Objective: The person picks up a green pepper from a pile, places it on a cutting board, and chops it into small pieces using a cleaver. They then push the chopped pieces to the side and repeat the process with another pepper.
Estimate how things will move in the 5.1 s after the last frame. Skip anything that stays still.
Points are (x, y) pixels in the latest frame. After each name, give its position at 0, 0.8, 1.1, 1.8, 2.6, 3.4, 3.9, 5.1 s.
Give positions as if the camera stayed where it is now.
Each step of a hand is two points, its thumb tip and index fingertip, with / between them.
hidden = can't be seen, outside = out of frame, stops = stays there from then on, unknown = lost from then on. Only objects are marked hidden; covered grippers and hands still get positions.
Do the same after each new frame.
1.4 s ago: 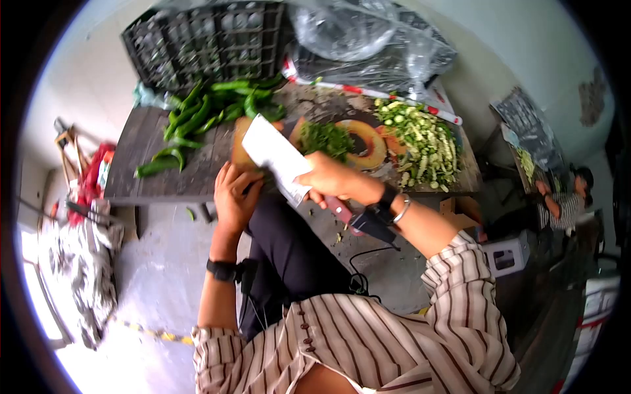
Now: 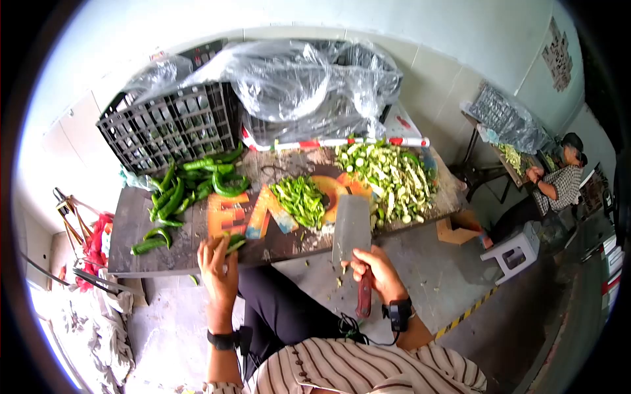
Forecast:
cleaver with red-brown handle: (353, 239) (357, 214) (366, 230) (359, 231) (339, 225) (322, 229) (309, 231) (313, 221)
left hand: (231, 252)/(226, 236) (217, 308)/(211, 291) (241, 293)/(236, 274) (304, 248)/(291, 220) (292, 206)/(295, 193) (273, 204)/(277, 182) (290, 211)/(284, 195) (198, 238)/(189, 221)
right hand: (356, 247)/(351, 252) (376, 222)/(363, 227) (377, 251)/(373, 253) (370, 254)/(368, 259) (349, 249)/(347, 253) (331, 251)/(326, 255) (319, 252)/(316, 257) (331, 239)/(321, 245)

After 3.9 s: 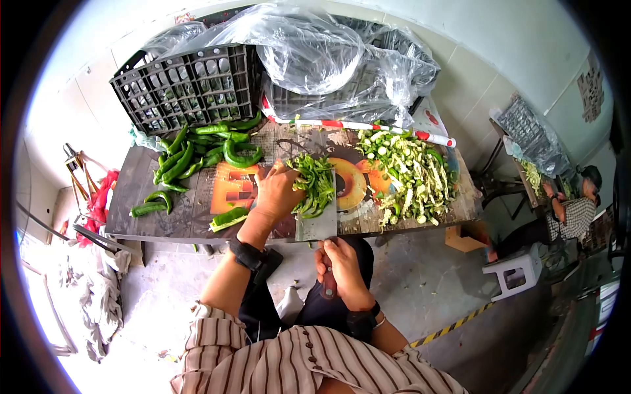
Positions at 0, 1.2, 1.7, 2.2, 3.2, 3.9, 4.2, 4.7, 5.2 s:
cleaver with red-brown handle: (318, 216) (325, 205) (335, 203) (346, 192) (345, 199) (389, 59) (398, 32) (380, 184) (366, 217)
large bunch of green pepper slices: (314, 184) (318, 173) (329, 171) (342, 162) (340, 167) (375, 36) (362, 30) hidden hidden
small bunch of green pepper slices: hidden hidden (297, 171) (297, 171) (297, 171) (297, 171) (297, 171) (297, 171) (316, 168)
left hand: (301, 191)/(297, 173) (199, 207)/(192, 188) (204, 203)/(195, 186) (204, 203)/(196, 188) (204, 203)/(198, 190) (203, 204)/(198, 191) (204, 203)/(197, 190) (204, 197)/(197, 179) (322, 162)/(323, 146)
right hand: (325, 239)/(321, 245) (340, 228)/(329, 233) (350, 226)/(338, 232) (366, 218)/(353, 226) (366, 220)/(352, 228) (414, 78)/(399, 89) (400, 38)/(401, 47) (396, 205)/(388, 212) (377, 240)/(368, 244)

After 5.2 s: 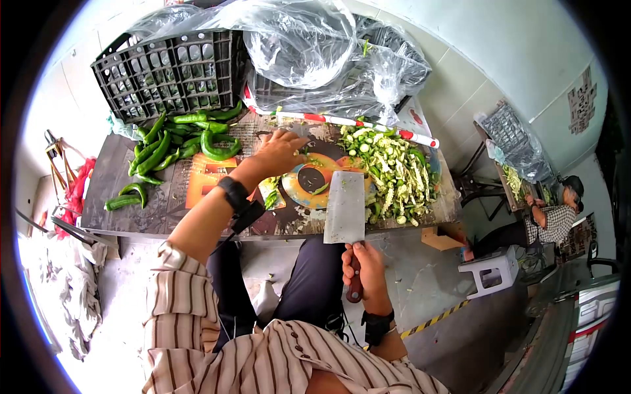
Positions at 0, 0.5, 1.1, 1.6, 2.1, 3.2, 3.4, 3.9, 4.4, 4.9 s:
cleaver with red-brown handle: (346, 216) (333, 215) (325, 212) (315, 208) (326, 216) (318, 213) (314, 212) (301, 213) (300, 214) (312, 215)
small bunch of green pepper slices: (296, 163) (286, 167) (286, 165) (287, 169) (303, 186) (293, 180) (295, 181) (300, 188) (297, 187) (307, 188)
left hand: (303, 157)/(304, 140) (279, 197)/(280, 158) (278, 180)/(276, 139) (277, 185)/(283, 144) (310, 165)/(320, 151) (267, 180)/(289, 156) (276, 183)/(293, 161) (287, 183)/(298, 164) (186, 197)/(185, 178) (171, 189)/(168, 175)
right hand: (357, 240)/(348, 243) (345, 240)/(334, 244) (334, 239)/(326, 242) (323, 235)/(315, 239) (332, 243)/(324, 245) (326, 240)/(317, 243) (323, 240)/(315, 243) (312, 239)/(304, 242) (315, 237)/(306, 242) (328, 240)/(315, 245)

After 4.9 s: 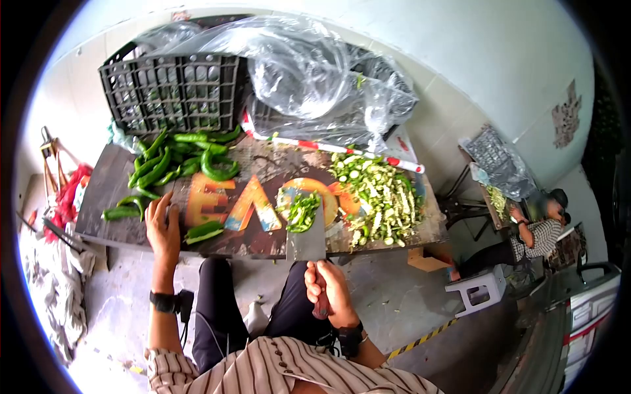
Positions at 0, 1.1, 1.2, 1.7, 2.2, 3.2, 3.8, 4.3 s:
cleaver with red-brown handle: (307, 235) (393, 188) (403, 203) (435, 249) (433, 271) (421, 256) (282, 237) (367, 201)
cut green pepper piece: (203, 232) (203, 232) (203, 232) (203, 232) (203, 232) (203, 232) (207, 229) (251, 230)
left hand: (172, 205)/(170, 191) (174, 207)/(173, 194) (174, 203)/(174, 190) (350, 90)/(356, 80) (361, 74)/(354, 67) (215, 199)/(210, 193) (206, 238)/(203, 216) (247, 238)/(247, 222)
right hand: (321, 259)/(309, 264) (399, 212)/(390, 216) (405, 229)/(395, 231) (430, 272)/(423, 273) (427, 290)/(422, 290) (418, 284)/(411, 282) (302, 256)/(301, 260) (369, 231)/(368, 233)

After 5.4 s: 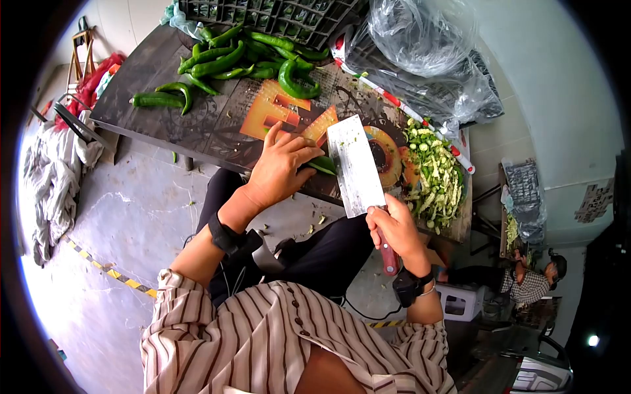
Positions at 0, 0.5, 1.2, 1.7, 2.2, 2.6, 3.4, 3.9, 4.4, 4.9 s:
cleaver with red-brown handle: (358, 174) (358, 180) (349, 160) (340, 156) (340, 152) (338, 153) (336, 147) (327, 137) (336, 146) (326, 137)
left hand: (309, 170)/(322, 150) (308, 169)/(318, 155) (313, 171)/(319, 164) (312, 169)/(317, 164) (311, 170)/(316, 169) stops
right hand: (370, 206)/(371, 212) (370, 210)/(372, 217) (363, 195)/(373, 204) (357, 193)/(368, 197) (356, 183)/(365, 188) (357, 184)/(363, 190) (355, 179)/(362, 185) (342, 173)/(352, 177) (354, 178)/(361, 183) (339, 173)/(350, 180)

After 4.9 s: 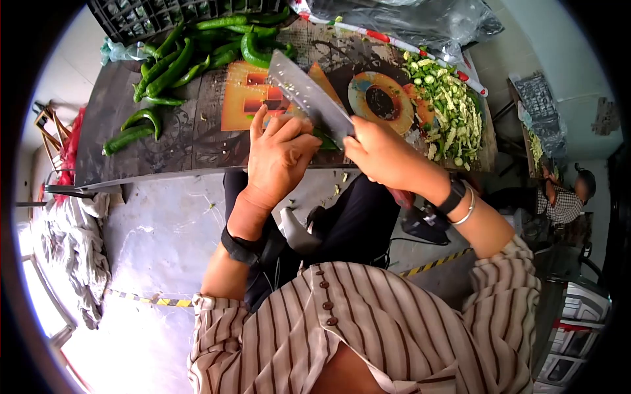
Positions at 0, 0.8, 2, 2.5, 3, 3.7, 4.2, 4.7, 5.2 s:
cleaver with red-brown handle: (315, 102) (318, 116) (298, 97) (320, 115) (312, 118) (311, 89) (306, 116) (297, 92) (310, 120)
cut green pepper piece: (319, 139) (320, 144) (308, 140) stops
left hand: (310, 147)/(315, 144) (312, 145)/(315, 143) (298, 146)/(297, 139) stops
right hand: (344, 138)/(359, 141) (352, 145)/(365, 143) (330, 128)/(342, 127) (354, 151)/(366, 149) (351, 150)/(362, 144) (343, 127)/(353, 128) (342, 150)/(353, 146) (328, 125)/(342, 125) (346, 150)/(361, 149)

